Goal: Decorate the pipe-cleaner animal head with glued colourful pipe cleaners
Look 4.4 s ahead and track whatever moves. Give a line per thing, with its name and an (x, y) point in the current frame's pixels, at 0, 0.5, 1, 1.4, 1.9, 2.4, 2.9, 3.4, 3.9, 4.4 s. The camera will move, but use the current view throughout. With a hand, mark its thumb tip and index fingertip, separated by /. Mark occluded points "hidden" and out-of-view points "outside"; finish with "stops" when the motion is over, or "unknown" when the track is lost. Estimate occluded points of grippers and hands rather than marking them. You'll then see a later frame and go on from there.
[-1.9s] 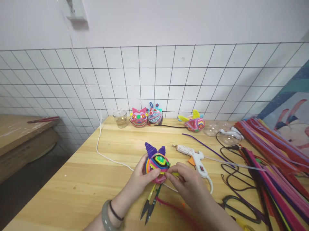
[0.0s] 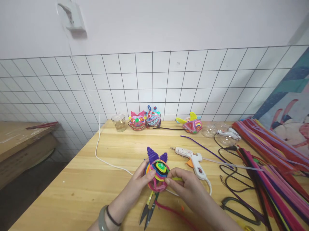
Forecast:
left hand: (155, 169)/(157, 158) (150, 167)/(156, 157) (157, 178)/(157, 159) (152, 169)/(156, 157) (151, 167)/(156, 158) (152, 171)/(155, 158) (152, 169)/(157, 157) (156, 175)/(158, 158) (156, 175)/(158, 158) (153, 171)/(157, 158)

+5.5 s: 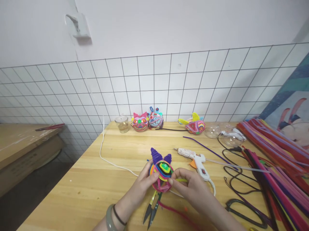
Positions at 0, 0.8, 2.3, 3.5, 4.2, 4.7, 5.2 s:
short yellow pipe cleaner: (178, 180) (177, 180) (174, 174) stops
left hand: (159, 172)/(160, 157) (159, 169)/(163, 162) (158, 166)/(160, 160) (163, 178)/(162, 162) (163, 177)/(159, 162) (163, 176)/(160, 161) (161, 176)/(158, 161)
right hand: (166, 180)/(169, 186) (166, 177)/(173, 185) (168, 174)/(170, 169) (168, 174)/(172, 174) (167, 176)/(171, 177) (166, 178)/(170, 177) (166, 174)/(170, 174)

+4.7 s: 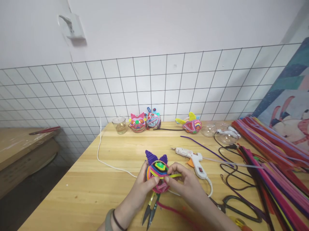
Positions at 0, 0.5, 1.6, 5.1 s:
pipe-cleaner animal head with purple ears: (158, 174) (157, 173) (158, 174) (147, 166)
short yellow pipe cleaner: (172, 176) (172, 174) (171, 175) (155, 157)
large black scissors: (235, 209) (235, 209) (235, 209) (185, 193)
left hand: (160, 176)/(157, 161) (158, 176)/(156, 162) (159, 177)/(158, 161) (144, 165)/(143, 156)
right hand: (164, 177)/(168, 177) (164, 174)/(167, 174) (163, 177)/(168, 175) (183, 196)/(178, 180)

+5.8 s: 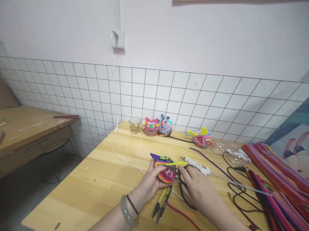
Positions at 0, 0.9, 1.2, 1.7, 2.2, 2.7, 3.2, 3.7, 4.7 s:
short yellow pipe cleaner: (175, 164) (177, 164) (178, 166) (163, 156) (168, 161) (178, 162) (194, 175) hidden hidden
large black scissors: (180, 179) (180, 181) (181, 180) (219, 207) (226, 225) (231, 215) stops
left hand: (166, 167)/(164, 159) (165, 167)/(164, 162) (165, 166)/(164, 160) (163, 165)/(161, 157) (169, 169)/(164, 159) (175, 177)/(170, 163) (170, 169)/(165, 160) stops
right hand: (183, 180)/(179, 168) (187, 181)/(178, 172) (185, 180)/(178, 174) (222, 219)/(213, 201) (217, 210)/(207, 204) (176, 165)/(176, 169) (193, 176)/(191, 172) (175, 172)/(176, 162) (174, 171)/(174, 167)

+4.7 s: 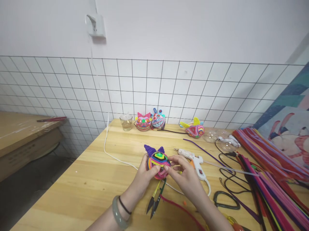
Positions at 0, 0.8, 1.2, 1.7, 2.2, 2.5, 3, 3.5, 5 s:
pipe-cleaner animal head with purple ears: (158, 164) (160, 165) (161, 166) (161, 165) (160, 166) (161, 166) (159, 166) (153, 160) (150, 159)
yellow and green thread snips: (155, 198) (155, 198) (155, 198) (155, 198) (155, 198) (155, 198) (155, 198) (155, 198) (170, 165)
left hand: (161, 165)/(158, 155) (159, 165)/(158, 154) (156, 160)/(159, 155) (157, 161)/(158, 155) (162, 166)/(159, 155) (162, 166)/(158, 155) (161, 166)/(157, 155) (154, 158)/(149, 150) (150, 156)/(147, 151)
right hand: (165, 165)/(166, 161) (167, 167)/(167, 162) (168, 167)/(168, 162) (168, 167)/(169, 163) (168, 167)/(168, 163) (167, 167)/(168, 163) (166, 167)/(167, 162) (169, 177)/(165, 180) (173, 171)/(170, 161)

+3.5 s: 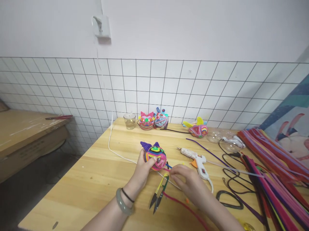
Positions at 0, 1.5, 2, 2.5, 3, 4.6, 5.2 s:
pipe-cleaner animal head with purple ears: (156, 158) (154, 157) (154, 157) (155, 158) (156, 160) (154, 156) (142, 148)
yellow and green thread snips: (159, 194) (173, 163) (166, 160) (167, 160) (168, 160) (185, 151) (167, 147)
left hand: (157, 156)/(152, 148) (153, 154)/(151, 149) (155, 154)/(152, 150) (156, 155)/(152, 149) (158, 157)/(154, 150) (153, 154)/(150, 147) (140, 147)/(138, 144)
right hand: (172, 174)/(167, 177) (176, 169)/(173, 159) (169, 165)/(168, 158) (170, 164)/(168, 157) (173, 166)/(169, 159) (188, 158)/(184, 152) (172, 151)/(169, 148)

